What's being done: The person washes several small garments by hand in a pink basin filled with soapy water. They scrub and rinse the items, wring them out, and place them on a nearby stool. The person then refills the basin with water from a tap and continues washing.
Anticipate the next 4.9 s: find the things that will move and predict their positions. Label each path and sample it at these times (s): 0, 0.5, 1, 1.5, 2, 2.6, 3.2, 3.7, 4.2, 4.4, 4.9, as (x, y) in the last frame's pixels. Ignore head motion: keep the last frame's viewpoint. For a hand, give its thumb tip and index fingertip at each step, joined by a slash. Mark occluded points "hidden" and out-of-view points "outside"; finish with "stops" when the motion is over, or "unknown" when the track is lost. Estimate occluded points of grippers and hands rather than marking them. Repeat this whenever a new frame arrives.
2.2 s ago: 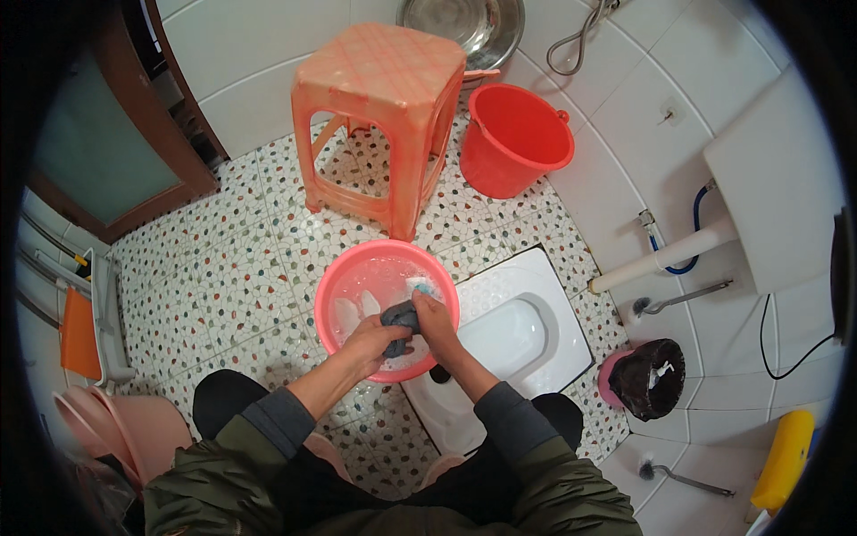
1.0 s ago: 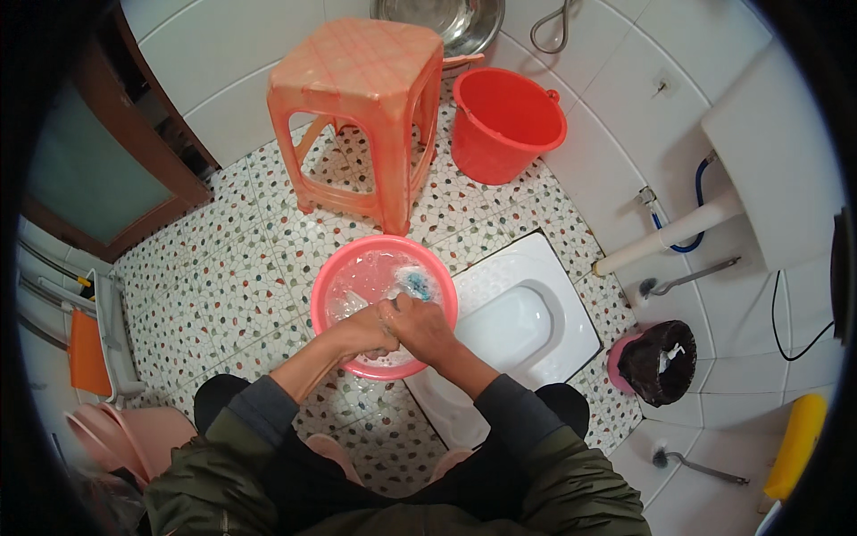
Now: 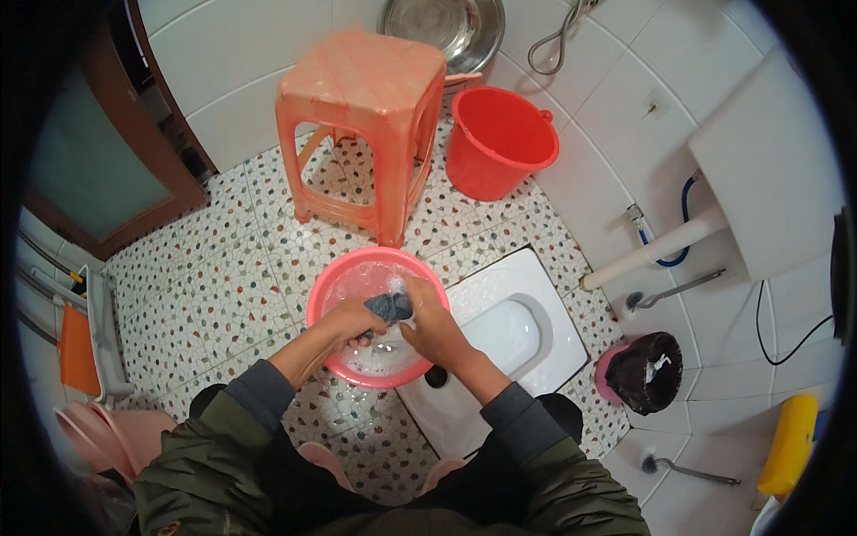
grey-blue garment: (387, 308) (391, 328) (390, 339) (383, 310) (387, 330) (385, 342) (396, 343) (396, 280) (367, 250) (385, 229) (392, 264)
left hand: (383, 331)/(379, 329) (391, 354)/(386, 348) (380, 339)/(378, 328) (384, 330)/(378, 329) (390, 347)/(384, 338) (380, 346)/(379, 332) (384, 340)/(384, 332) (397, 301)/(396, 281) (328, 217)/(344, 214) (326, 212)/(342, 209) (377, 247)/(379, 242)
right hand: (401, 326)/(398, 281) (396, 333)/(390, 321) (391, 342)/(390, 330) (395, 327)/(393, 286) (393, 335)/(395, 328) (390, 344)/(393, 340) (389, 352)/(392, 344) (400, 294)/(399, 273) (414, 281)/(406, 268) (450, 255)/(441, 247) (400, 265)/(396, 253)

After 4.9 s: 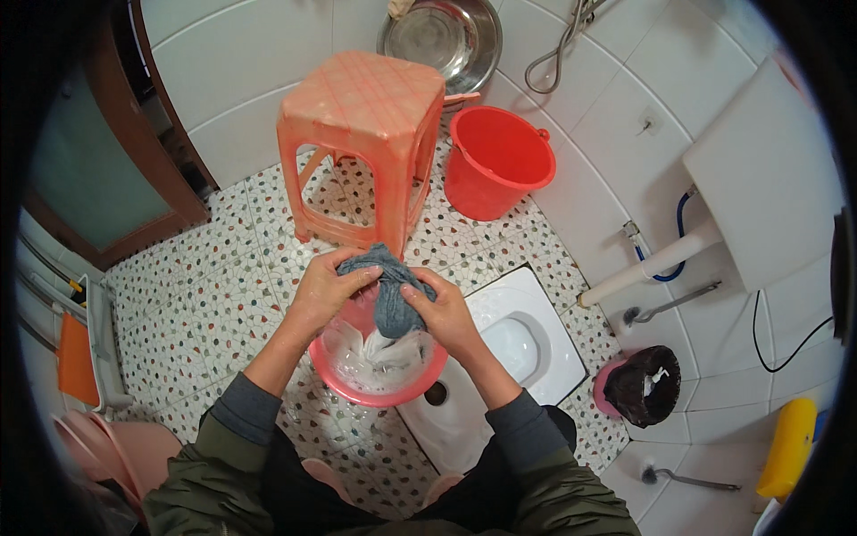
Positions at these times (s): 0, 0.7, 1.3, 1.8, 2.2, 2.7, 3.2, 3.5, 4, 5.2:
grey-blue garment: (392, 287) (499, 246) (386, 101) (402, 96) stops
white socks with blue pattern: (383, 350) (383, 350) (383, 350) (383, 350) (379, 344) (355, 334) (370, 333) (350, 345) (386, 343) (382, 345)
left hand: (379, 271)/(381, 266) (358, 286)/(349, 277) (349, 277)/(346, 274) (340, 286)/(341, 296) (369, 336)/(364, 349) (357, 326)/(377, 326) (353, 330)/(364, 340) (328, 323)/(353, 324) (368, 326)/(379, 329) (367, 334)/(377, 333)
right hand: (402, 288)/(397, 277) (513, 205)/(500, 208) (347, 70)/(369, 50) (394, 269)/(406, 263) (389, 341)/(405, 327) (360, 329)/(367, 335) (377, 323)/(395, 305) (351, 346)/(353, 335) (385, 311)/(390, 317) (388, 316)/(397, 317)

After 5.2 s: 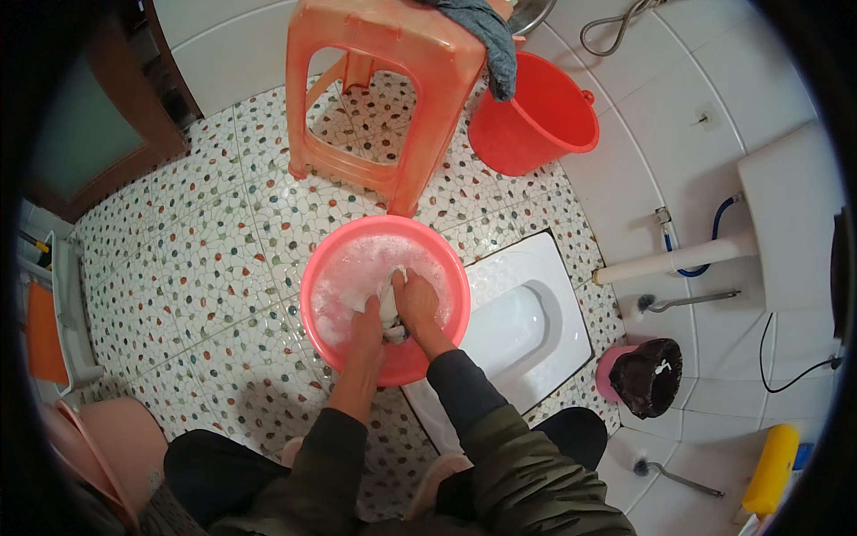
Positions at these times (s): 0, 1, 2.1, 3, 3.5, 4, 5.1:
white socks with blue pattern: (390, 308) (379, 310) (378, 308) (381, 331) (368, 315) (382, 314) (379, 311)
left hand: (372, 294)/(382, 293) (366, 290)/(381, 287) (378, 314)/(372, 291) (371, 302)/(381, 298) (344, 290)/(369, 286) (369, 300)/(382, 293) (359, 298)/(372, 298)
right hand: (397, 273)/(406, 275) (384, 286)/(389, 282) (373, 277)/(373, 270) (383, 290)/(389, 299) (384, 305)/(390, 296) (393, 275)/(401, 274) (393, 278)/(402, 275)

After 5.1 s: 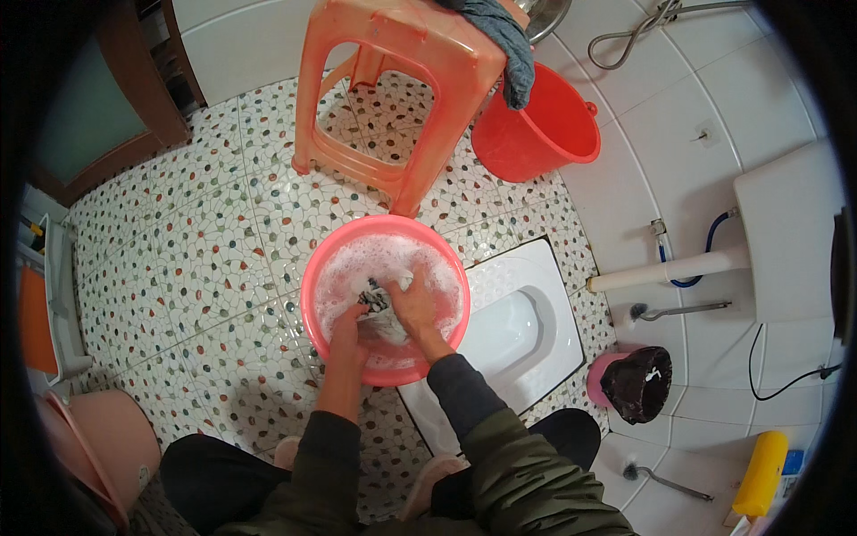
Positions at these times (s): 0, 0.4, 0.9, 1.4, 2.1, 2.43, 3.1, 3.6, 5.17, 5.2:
white socks with blue pattern: (380, 311) (356, 311) (379, 313) (381, 304) (392, 293) (400, 295) (425, 279) (442, 271) (380, 280) (376, 281)
left hand: (357, 297)/(370, 298) (346, 288)/(367, 287) (358, 289)/(368, 287) (372, 286)/(380, 285) (387, 287)/(385, 274) (382, 280)/(379, 262) (394, 237)/(404, 232) (409, 241)/(412, 211) (390, 288)/(399, 259) (389, 287)/(396, 261)
right hand: (392, 279)/(401, 276) (354, 330)/(355, 315) (388, 278)/(396, 272) (382, 313)/(383, 305) (413, 307)/(418, 292) (416, 279)/(414, 271) (469, 260)/(456, 241) (478, 251)/(465, 239) (417, 271)/(406, 252) (417, 267)/(408, 250)

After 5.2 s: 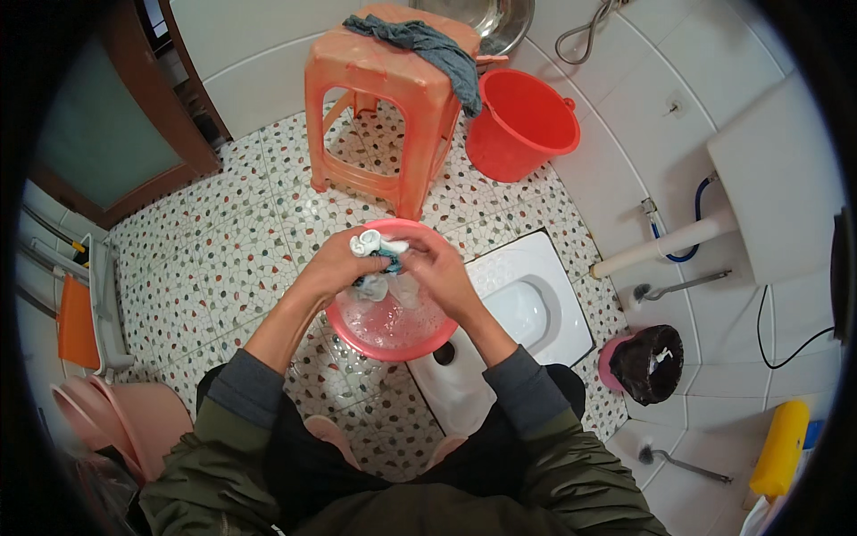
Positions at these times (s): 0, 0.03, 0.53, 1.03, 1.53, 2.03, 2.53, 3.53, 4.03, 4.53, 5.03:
white socks with blue pattern: (378, 260) (374, 261) (360, 257) (379, 277) (396, 267) (397, 243) (392, 283) (400, 285) (400, 286) (394, 279) (401, 284)
left hand: (384, 265)/(392, 244) (383, 264)/(389, 246) (367, 257)/(369, 246) (380, 257)/(387, 259) (396, 265)/(402, 246) (409, 244)/(401, 232) (383, 285)/(392, 291) (405, 295)/(411, 293) (400, 294)/(409, 292) (390, 293)/(400, 289) (388, 270)/(408, 273)
right hand: (405, 252)/(397, 238) (408, 251)/(402, 240) (411, 273)/(414, 262) (435, 262)/(420, 253) (415, 273)/(407, 269) (407, 266)/(417, 225) (398, 284)/(407, 274) (418, 283)/(426, 281) (399, 294)/(404, 295) (390, 297)/(392, 299) (406, 297)/(418, 274)

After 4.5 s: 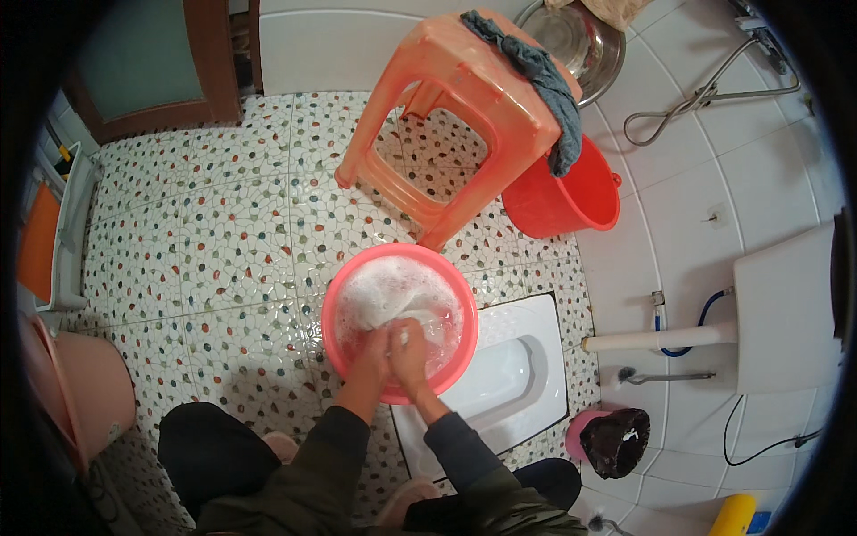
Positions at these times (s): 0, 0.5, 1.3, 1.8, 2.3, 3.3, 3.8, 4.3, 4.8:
white socks with blue pattern: (396, 308) (404, 317) (414, 336) (387, 344) (394, 341) (388, 339) (382, 332) (404, 330) (403, 350)
left hand: (388, 322)/(398, 320) (397, 300)/(414, 307) (396, 311)/(403, 316) (361, 309)/(377, 308) (384, 324)/(396, 321) (382, 322)/(397, 320) (376, 288)/(373, 278) (370, 288)/(380, 308) (404, 317)/(404, 318)
right hand: (389, 328)/(390, 330) (406, 332)/(421, 309) (421, 310)/(425, 317) (384, 352)/(383, 346) (395, 314)/(404, 315) (385, 322)/(394, 320) (387, 329)/(398, 318) (410, 334)/(415, 319) (425, 370)/(434, 352)

